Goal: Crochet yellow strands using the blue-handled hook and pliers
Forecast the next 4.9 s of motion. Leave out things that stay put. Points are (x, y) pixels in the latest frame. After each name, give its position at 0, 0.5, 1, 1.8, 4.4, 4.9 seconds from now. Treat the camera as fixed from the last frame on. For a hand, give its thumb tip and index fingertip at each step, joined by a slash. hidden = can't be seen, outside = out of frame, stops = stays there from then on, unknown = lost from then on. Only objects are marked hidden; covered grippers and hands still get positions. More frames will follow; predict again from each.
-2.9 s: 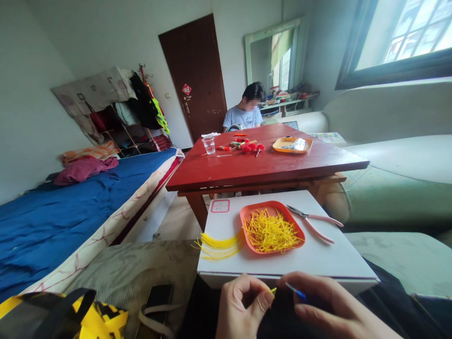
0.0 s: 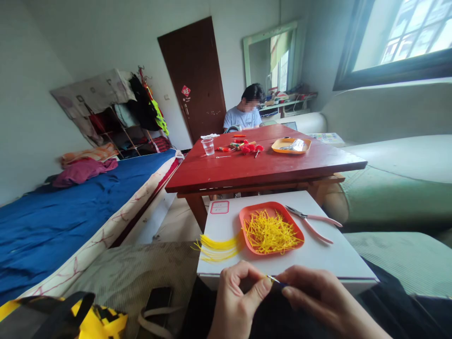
blue-handled crochet hook: (280, 282) (281, 292) (281, 287) (283, 288) hidden hidden
short yellow strand: (268, 281) (269, 287) (268, 284) hidden (283, 307) hidden
left hand: (270, 278)/(268, 295) (277, 291)/(267, 301) (269, 284)/(266, 301) (259, 280)/(266, 300) (281, 323)/(276, 331) unknown
right hand: (278, 288)/(276, 295) (281, 299)/(278, 306) (285, 298)/(281, 300) (286, 293)/(278, 298) unknown

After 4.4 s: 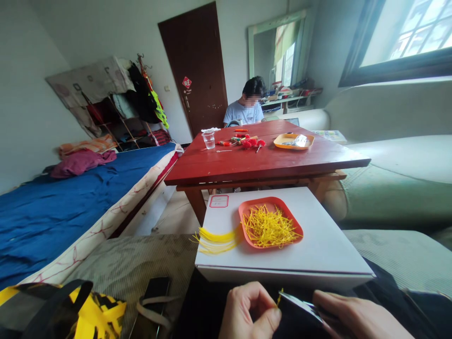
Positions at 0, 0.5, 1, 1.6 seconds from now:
pink-handled pliers: hidden hidden (312, 264) (299, 211)

